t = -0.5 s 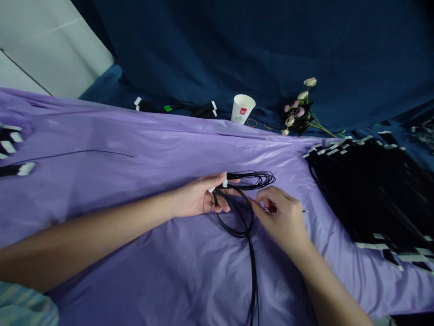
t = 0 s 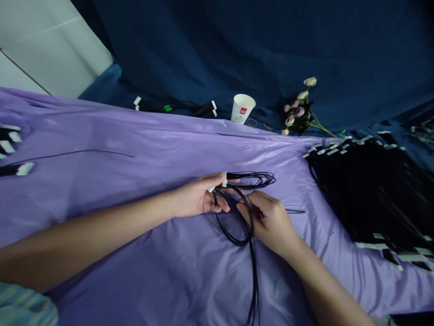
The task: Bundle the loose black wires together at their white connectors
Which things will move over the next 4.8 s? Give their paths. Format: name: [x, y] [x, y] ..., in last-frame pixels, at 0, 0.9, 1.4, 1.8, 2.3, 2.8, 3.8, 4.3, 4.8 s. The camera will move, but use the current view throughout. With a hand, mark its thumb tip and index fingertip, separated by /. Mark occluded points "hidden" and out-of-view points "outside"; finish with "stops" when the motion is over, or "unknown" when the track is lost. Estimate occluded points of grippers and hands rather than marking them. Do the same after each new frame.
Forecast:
left hand: [227, 175]/[240, 183] [226, 173]/[238, 182] [227, 174]/[237, 184] [229, 176]/[239, 184] [231, 178]/[239, 186] [234, 182]/[237, 192] [233, 187]/[236, 196] [223, 173]/[236, 182] [223, 183]/[237, 197]
right hand: [241, 205]/[244, 214] [314, 179]/[303, 180] [268, 198]/[269, 201] [264, 199]/[263, 203] [262, 201]/[262, 206] [264, 195]/[263, 196] [244, 195]/[243, 196] [258, 195]/[253, 192] [234, 203]/[230, 203]

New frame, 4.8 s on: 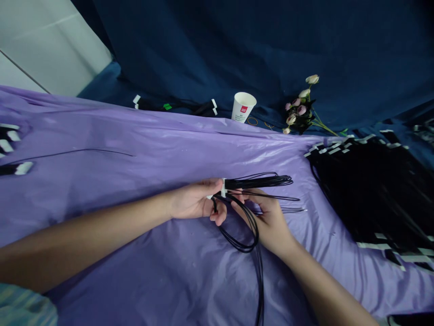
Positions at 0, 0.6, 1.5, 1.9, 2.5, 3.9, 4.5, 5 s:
looped black wire bundle with white connectors: [241, 199] [243, 200] [241, 197] [241, 197] [241, 199] [242, 200] [243, 202] [239, 187]
left hand: [224, 183]/[238, 197] [226, 182]/[236, 203] [228, 175]/[239, 185] [228, 173]/[238, 186] [228, 177]/[237, 189] [232, 182]/[232, 195] [233, 184]/[235, 195] [223, 169]/[233, 176]
right hand: [235, 202]/[231, 203] [232, 201]/[232, 211] [306, 196]/[298, 199] [316, 195]/[304, 195] [272, 203]/[274, 209] [255, 198]/[251, 193] [250, 196]/[248, 192] [248, 202]/[248, 202]

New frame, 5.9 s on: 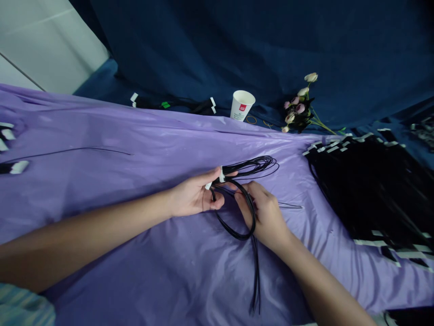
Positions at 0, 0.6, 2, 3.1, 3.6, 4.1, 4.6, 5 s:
looped black wire bundle with white connectors: [239, 187] [239, 193] [240, 196] [240, 199] [240, 197] [238, 189] [239, 194] [239, 196]
left hand: [222, 168]/[235, 173] [223, 170]/[238, 178] [229, 178]/[237, 186] [232, 185]/[233, 195] [230, 180]/[232, 190] [219, 170]/[232, 180] [218, 176]/[234, 192] [219, 177]/[234, 195]
right hand: [238, 196]/[237, 199] [296, 178]/[291, 170] [257, 196]/[251, 198] [246, 196]/[240, 193] [253, 195]/[255, 188] [254, 188]/[255, 184] [237, 200]/[233, 198] [241, 199]/[238, 201]

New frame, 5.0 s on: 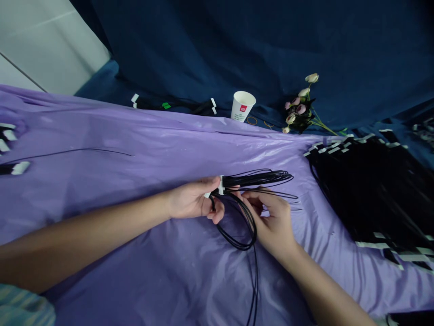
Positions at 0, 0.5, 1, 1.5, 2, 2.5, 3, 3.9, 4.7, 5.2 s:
looped black wire bundle with white connectors: [239, 197] [240, 196] [240, 197] [240, 197] [240, 198] [240, 198] [241, 200] [239, 193] stops
left hand: [220, 179]/[234, 197] [226, 175]/[237, 185] [229, 176]/[237, 188] [228, 177]/[237, 188] [228, 176]/[238, 188] [228, 177]/[237, 189] [231, 182]/[236, 193] [223, 174]/[233, 182] [221, 170]/[233, 176] [222, 171]/[234, 178]
right hand: [241, 200]/[239, 202] [305, 206]/[291, 204] [315, 191]/[301, 187] [270, 199]/[270, 206] [271, 200]/[270, 207] [271, 199]/[269, 206] [247, 197]/[246, 194] [264, 190]/[276, 188] [236, 210]/[235, 205] [238, 203]/[237, 205]

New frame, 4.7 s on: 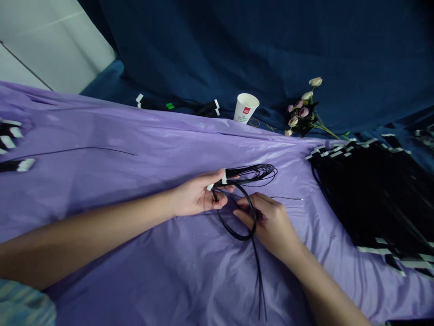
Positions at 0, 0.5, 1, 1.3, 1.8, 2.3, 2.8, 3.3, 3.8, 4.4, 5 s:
looped black wire bundle with white connectors: [240, 190] [241, 192] [241, 188] [242, 193] [241, 194] [242, 196] [242, 197] [243, 201] [241, 201] [240, 189] [238, 184]
left hand: [224, 171]/[236, 177] [225, 172]/[236, 179] [225, 170]/[236, 174] [226, 172]/[240, 179] [227, 172]/[236, 180] [230, 177]/[237, 185] [231, 179]/[238, 187] [235, 187]/[234, 196] [235, 186]/[234, 197] [224, 170]/[232, 178] [220, 166]/[232, 172]
right hand: [238, 212]/[238, 207] [240, 205]/[239, 206] [299, 186]/[292, 189] [309, 182]/[301, 180] [314, 189]/[308, 183] [265, 200]/[266, 204] [264, 201]/[263, 203] [251, 201]/[247, 196] [247, 201]/[242, 199] [277, 186]/[271, 179] [269, 190]/[266, 181]

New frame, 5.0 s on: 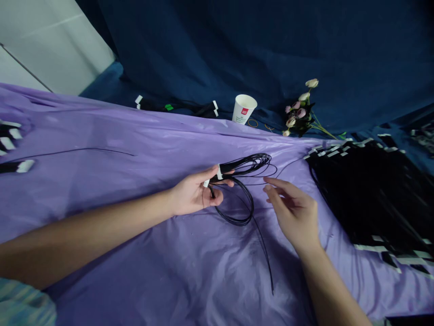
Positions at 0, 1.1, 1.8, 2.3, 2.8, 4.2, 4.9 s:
looped black wire bundle with white connectors: [237, 184] [240, 196] [242, 199] [242, 200] [242, 201] [239, 187] [237, 182]
left hand: [218, 166]/[230, 172] [230, 179]/[236, 187] [233, 183]/[233, 192] [232, 184]/[232, 194] [236, 187]/[229, 197] [221, 169]/[230, 174] [216, 166]/[230, 171]
right hand: [267, 189]/[264, 181] [286, 194]/[287, 194] [254, 197]/[254, 196] [253, 196]/[252, 198] [252, 195]/[249, 202] [271, 195]/[272, 190] [251, 216]/[239, 216]

